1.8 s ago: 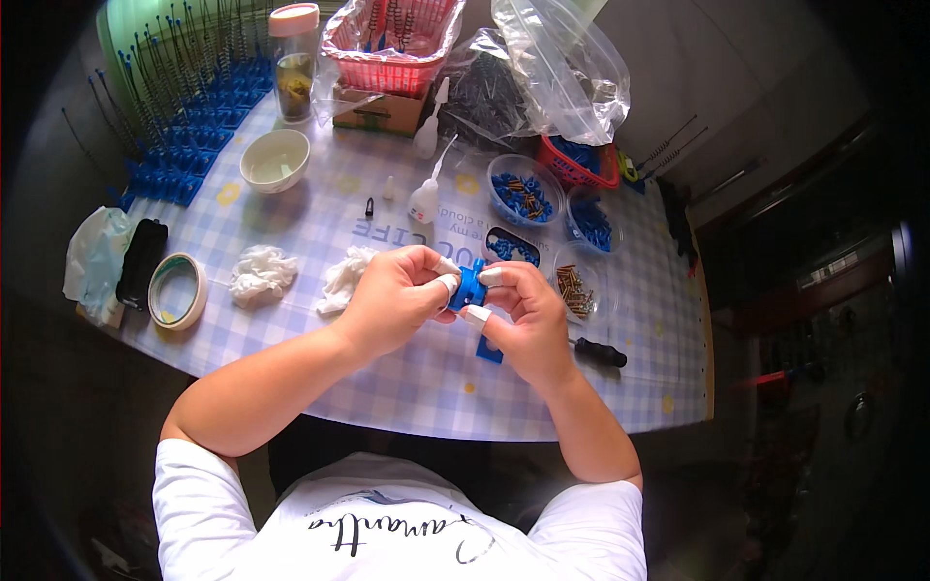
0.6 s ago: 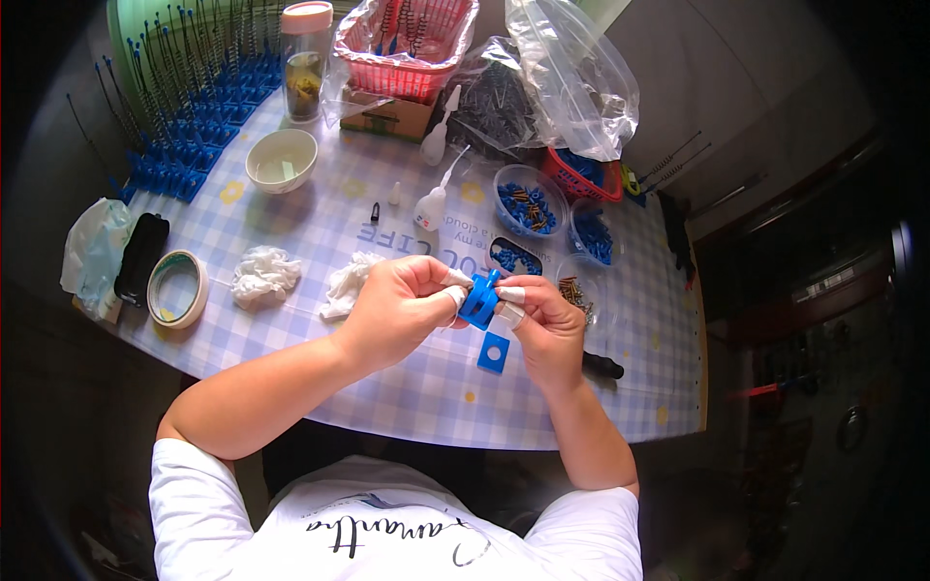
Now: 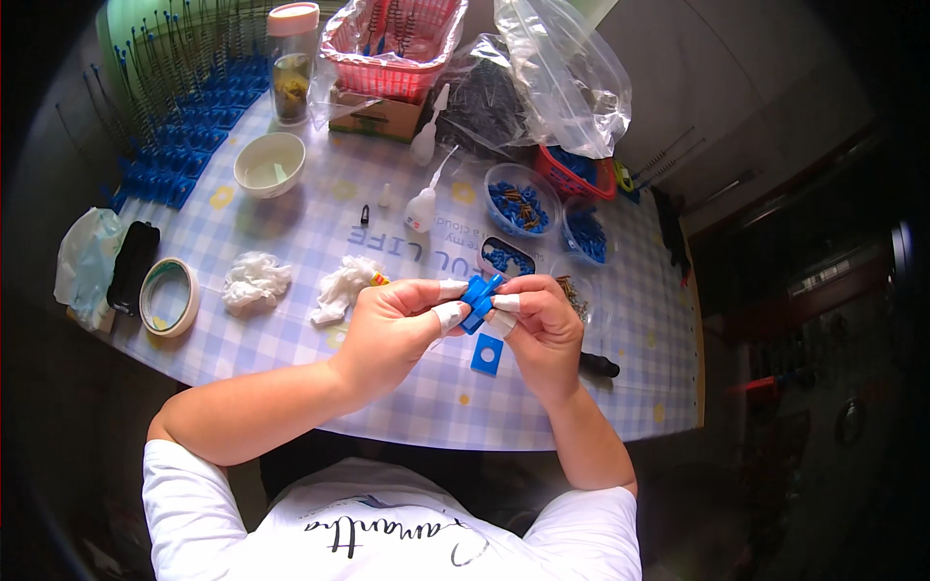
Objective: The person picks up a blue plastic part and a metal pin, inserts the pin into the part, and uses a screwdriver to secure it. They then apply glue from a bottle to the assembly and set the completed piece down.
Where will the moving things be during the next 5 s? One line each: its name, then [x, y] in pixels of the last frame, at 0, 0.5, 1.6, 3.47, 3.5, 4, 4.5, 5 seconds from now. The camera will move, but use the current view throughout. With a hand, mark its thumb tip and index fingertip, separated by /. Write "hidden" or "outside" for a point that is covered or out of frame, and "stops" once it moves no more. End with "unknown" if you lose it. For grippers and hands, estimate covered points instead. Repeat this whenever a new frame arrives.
blue plastic bracket assembly: [478, 301] [474, 301] [457, 278] [439, 250] stops
black-handled screwdriver: [589, 362] [589, 362] [578, 356] [522, 313] stops
left hand: [461, 310]/[472, 290] [460, 304]/[466, 292] [442, 265]/[437, 263] [422, 239]/[418, 240] [421, 240]/[418, 240] [424, 243]/[420, 243] [424, 244]/[423, 242] [426, 241]/[426, 236]
right hand: [486, 322]/[498, 306] [483, 318]/[496, 307] [604, 375]/[604, 353] [541, 338]/[547, 316] [540, 337]/[546, 315] [527, 338]/[544, 315] stops

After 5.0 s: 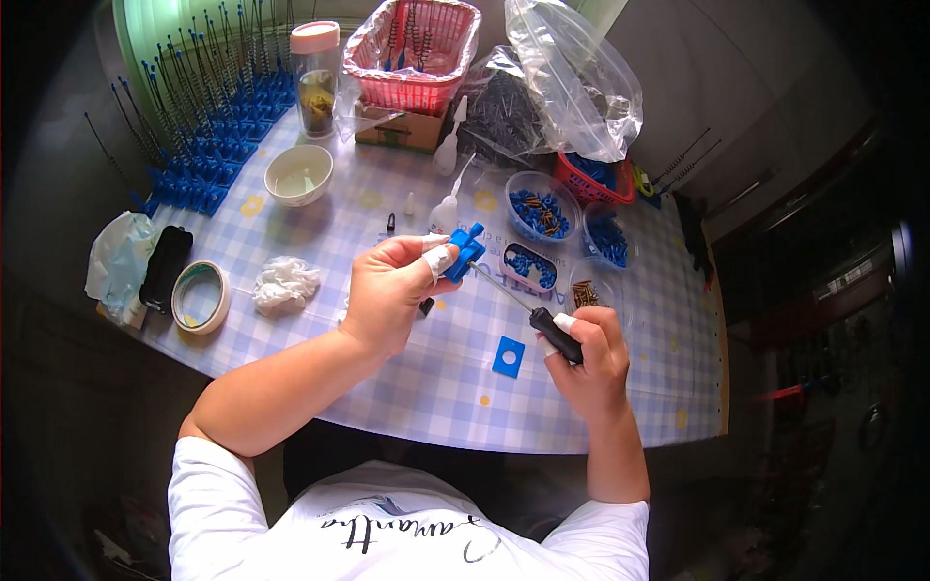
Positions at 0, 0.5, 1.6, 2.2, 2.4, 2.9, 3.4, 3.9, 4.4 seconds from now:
right hand: [541, 338]/[565, 320] [530, 344]/[569, 324] [543, 334]/[565, 316] [535, 340]/[572, 301] [535, 337]/[561, 309] [542, 337]/[563, 315] [553, 329]/[577, 315] stops

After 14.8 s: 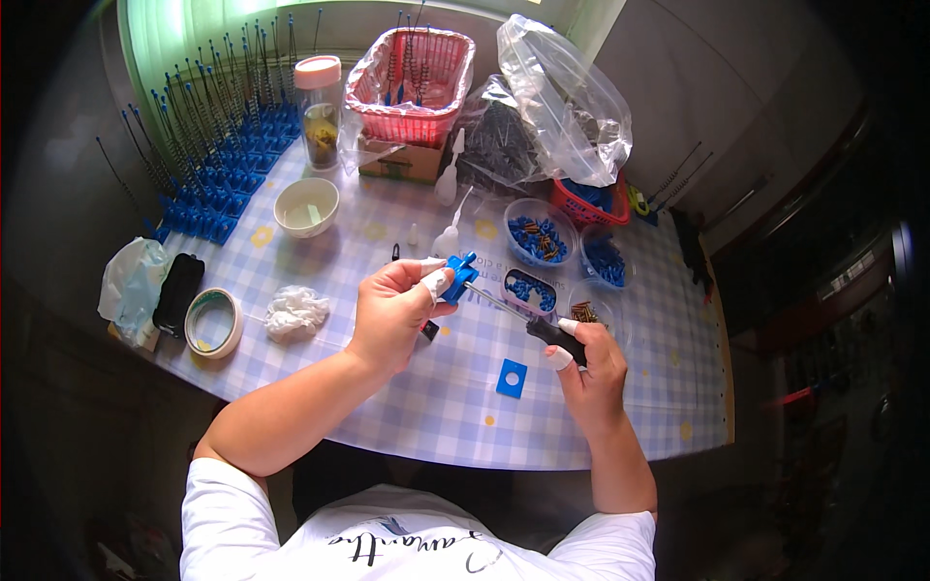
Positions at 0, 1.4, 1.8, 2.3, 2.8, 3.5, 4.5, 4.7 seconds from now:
right hand: [539, 353]/[567, 329] [535, 357]/[556, 336] [538, 359]/[554, 338] [530, 358]/[550, 334] [533, 361]/[547, 339] [542, 354]/[544, 343] [539, 354]/[548, 335] [539, 361]/[543, 344]

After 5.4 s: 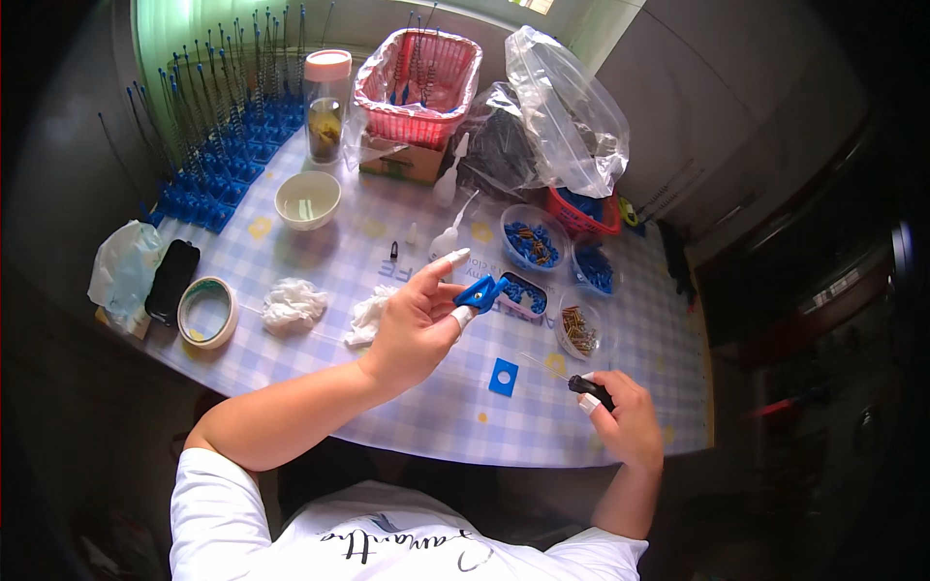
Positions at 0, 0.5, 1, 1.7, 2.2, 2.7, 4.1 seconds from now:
blue plastic bracket assembly: [480, 295] [492, 312] [485, 322] [491, 328] [490, 327] [485, 325] [482, 338]
black-handled screwdriver: [577, 383] [574, 378] [578, 378] [603, 385] stops
left hand: [470, 314]/[465, 257] [475, 331]/[480, 279] [478, 334]/[474, 287] [482, 342]/[479, 296] [467, 346]/[481, 301] [479, 340]/[483, 299] [488, 347]/[489, 326]
right hand: [585, 405]/[591, 384] [584, 394]/[590, 376] [581, 396]/[591, 377] [501, 340]/[506, 309] [495, 333]/[500, 309] [493, 329]/[503, 312] [496, 325]/[498, 309]

